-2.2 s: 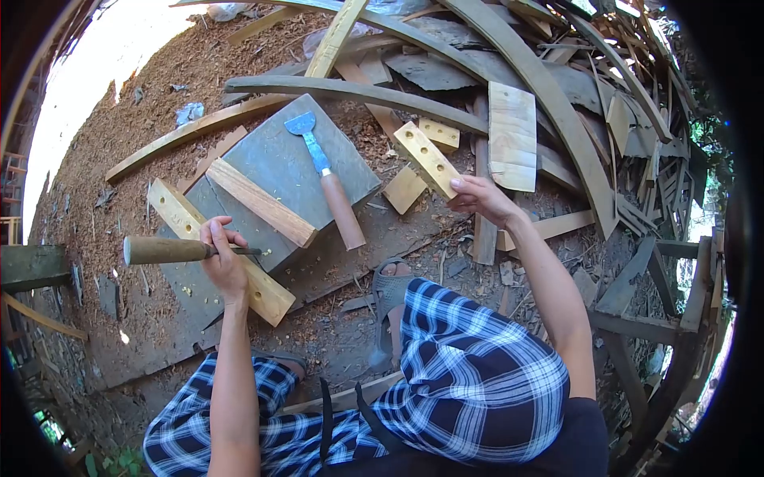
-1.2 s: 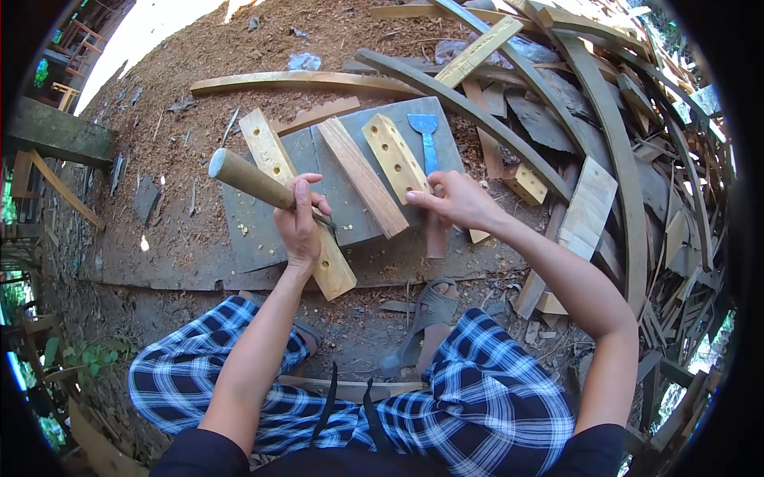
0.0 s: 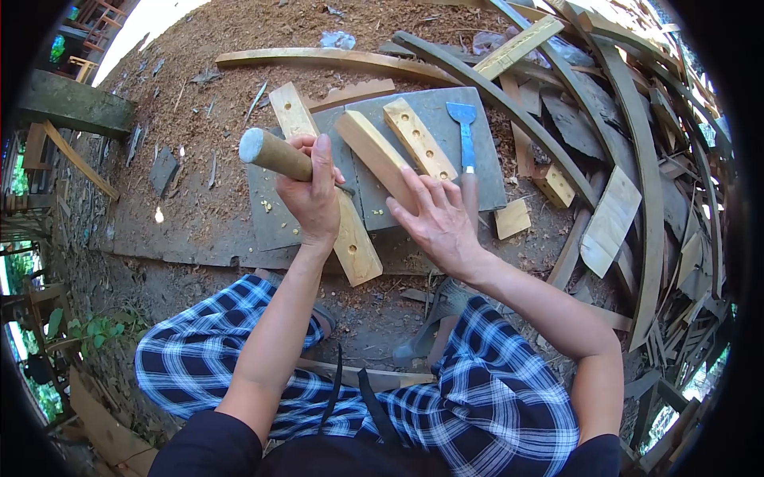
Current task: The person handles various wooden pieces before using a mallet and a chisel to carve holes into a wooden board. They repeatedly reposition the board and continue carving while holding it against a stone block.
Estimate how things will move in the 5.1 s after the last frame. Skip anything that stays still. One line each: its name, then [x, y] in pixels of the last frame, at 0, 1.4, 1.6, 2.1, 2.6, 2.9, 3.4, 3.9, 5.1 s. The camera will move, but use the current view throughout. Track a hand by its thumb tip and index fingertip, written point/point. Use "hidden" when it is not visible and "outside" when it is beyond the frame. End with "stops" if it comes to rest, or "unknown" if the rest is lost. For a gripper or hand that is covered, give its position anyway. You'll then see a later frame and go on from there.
narrow chisel with round wooden handle: [296, 165] [307, 163] [295, 166] [287, 163] [292, 164] [273, 163] [243, 163] [222, 158] [273, 97]
short wooden block with drilled holes: [420, 141] [416, 136] [410, 145] [403, 153] [416, 139] [411, 142] [422, 131] stops
long curved wooden board with holes: [327, 188] [327, 188] [327, 188] [327, 188] [327, 188] [327, 188] [327, 188] [326, 124] [339, 133]
plain reddish wooden mallet block: [382, 161] [511, 162] stops
left hand: [323, 139]/[319, 141] [337, 139]/[333, 140] [318, 138]/[320, 141] [282, 123]/[300, 135] [285, 126]/[303, 137] unknown
right hand: [421, 220]/[392, 196] [428, 166]/[434, 143] [421, 167]/[418, 158] [425, 167]/[432, 153] [430, 174]/[434, 144] [428, 180]/[431, 149] [393, 215]/[385, 172] [393, 195]/[381, 189] [397, 208]/[373, 196]

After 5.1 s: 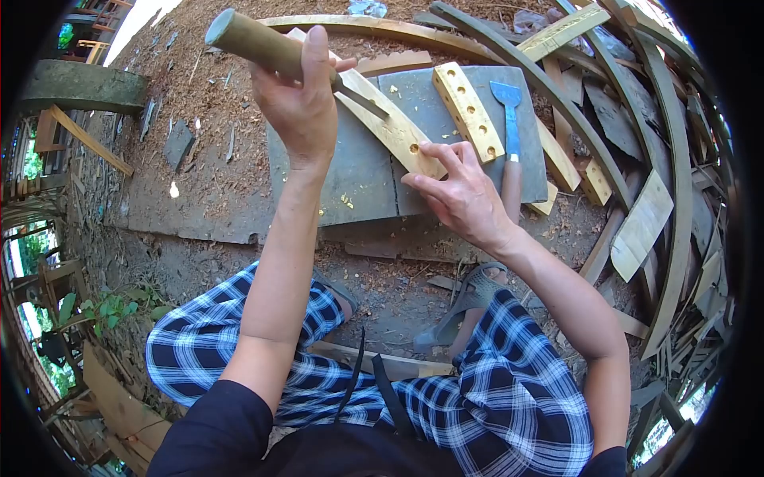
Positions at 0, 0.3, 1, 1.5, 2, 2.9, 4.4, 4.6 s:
narrow chisel with round wooden handle: [298, 64] [293, 64] [258, 90] [253, 95] [266, 94] [306, 56] [317, 75] [315, 76]
long curved wooden board with holes: [372, 107] [374, 110] [372, 101] [392, 93] [371, 103] [377, 114] stops
left hand: [311, 34]/[303, 39] [299, 18]/[300, 41] [199, 68]/[232, 59] [194, 74]/[225, 63] [208, 70]/[241, 59] [280, 3]/[299, 21] [311, 19]/[323, 52] [311, 22]/[322, 52]
right hand: [435, 194]/[410, 180] [436, 196]/[411, 181] [431, 184]/[434, 135] [440, 167]/[432, 150] [433, 194]/[430, 149] [418, 216]/[414, 174] stops

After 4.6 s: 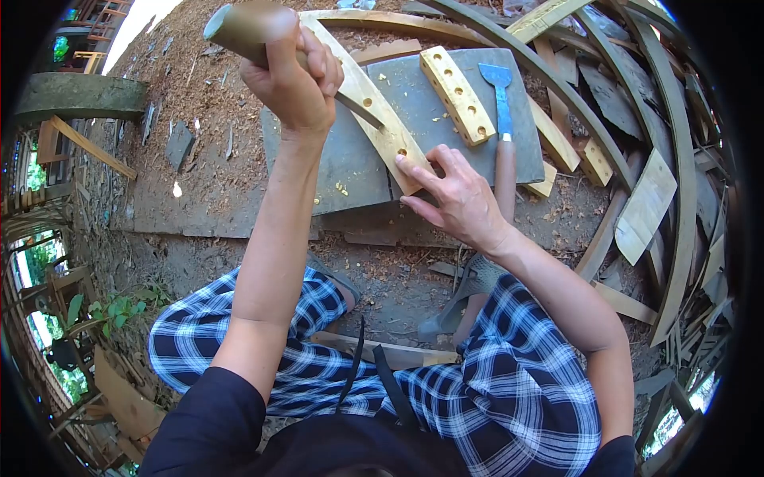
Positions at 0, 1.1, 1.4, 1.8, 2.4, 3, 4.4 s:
narrow chisel with round wooden handle: [292, 66] [320, 61] [319, 59] [320, 61] [312, 63] [305, 66] [344, 61]
plain reddish wooden mallet block: [550, 132] [550, 132] [550, 132] [550, 132] [549, 123] [524, 133] [140, 28]
left hand: [285, 16]/[298, 43] [346, 16]/[342, 44] [353, 19]/[348, 45] [353, 17]/[345, 45] [326, 14]/[320, 42] [329, 23]/[328, 47] [378, 22]/[370, 34]
right hand: [413, 200]/[403, 160] [414, 201]/[406, 162] [437, 149]/[443, 107] [458, 121]/[473, 77] [563, 146]/[561, 141] [570, 178]/[553, 149] [177, 50]/outside

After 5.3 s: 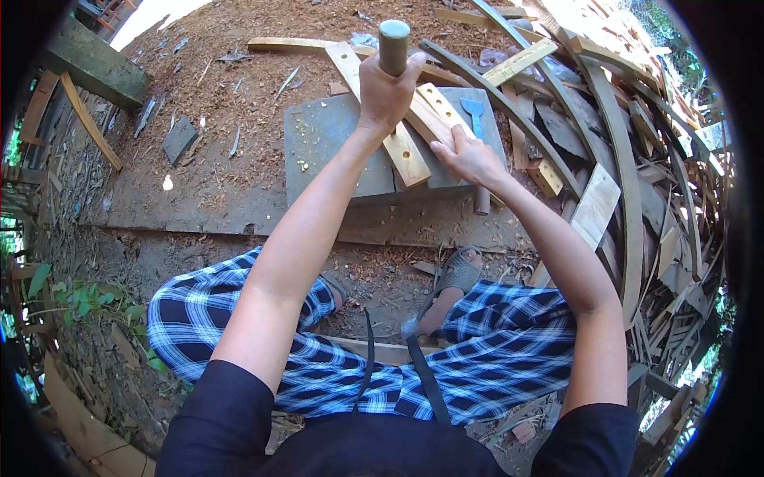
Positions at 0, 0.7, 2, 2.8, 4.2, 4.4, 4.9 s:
narrow chisel with round wooden handle: [390, 74] [367, 55] [228, 80] [313, 72] [336, 72] [336, 67] [333, 53]
long curved wooden board with holes: [380, 117] [384, 114] [361, 96] [348, 119] [377, 145] [396, 160] [396, 160]
left hand: [422, 57]/[415, 72] [389, 33]/[375, 49] [199, 28]/[202, 57] [310, 25]/[306, 47] [346, 24]/[343, 48] [350, 26]/[346, 49] [348, 28]/[349, 45]
right hand: [433, 145]/[455, 139] [395, 170]/[419, 140] [360, 105]/[361, 86] [368, 153]/[382, 123] [367, 146]/[384, 120] [408, 134]/[431, 112] [444, 143]/[455, 133]

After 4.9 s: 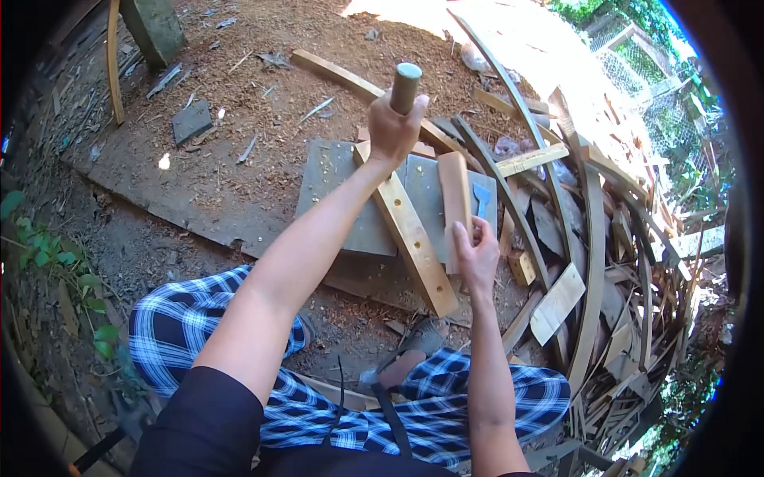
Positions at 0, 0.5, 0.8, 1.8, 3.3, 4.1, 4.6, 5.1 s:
narrow chisel with round wooden handle: [399, 113] [413, 120] [418, 123] [388, 106] [377, 143] [381, 148] stops
long curved wooden board with holes: [406, 227] [406, 227] [406, 227] [406, 227] [402, 206] stops
plain reddish wooden mallet block: [456, 205] [618, 66] [595, 18] [430, 194] [434, 187] stops
left hand: [424, 96]/[415, 112] [439, 106]/[430, 115] [440, 112]/[431, 117] [414, 92]/[405, 111] [414, 84]/[390, 106] [417, 82]/[394, 106] [413, 79]/[391, 104] [412, 78]/[388, 103]
right hand: [458, 226]/[468, 219] [582, 78]/[577, 60] [569, 59]/[556, 35] [436, 209]/[447, 210] [406, 226]/[408, 187] [408, 219]/[410, 184] stops

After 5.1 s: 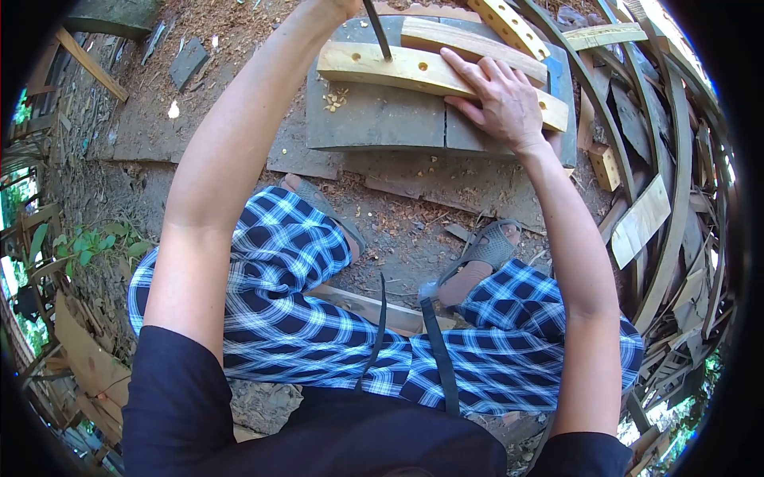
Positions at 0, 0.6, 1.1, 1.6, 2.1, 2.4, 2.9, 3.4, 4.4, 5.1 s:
narrow chisel with round wooden handle: [370, 8] outside outside outside outside outside outside outside outside outside
long curved wooden board with holes: [442, 74] [446, 77] [446, 77] [446, 77] [446, 77] [446, 77] [446, 77] [454, 78] [428, 102] [427, 106]
plain reddish wooden mallet block: [475, 47] [475, 47] [471, 45] hidden hidden hidden [475, 14] [474, 40] stops
right hand: [452, 97]/[444, 49] [468, 81]/[465, 43] [502, 63]/[509, 50] unknown

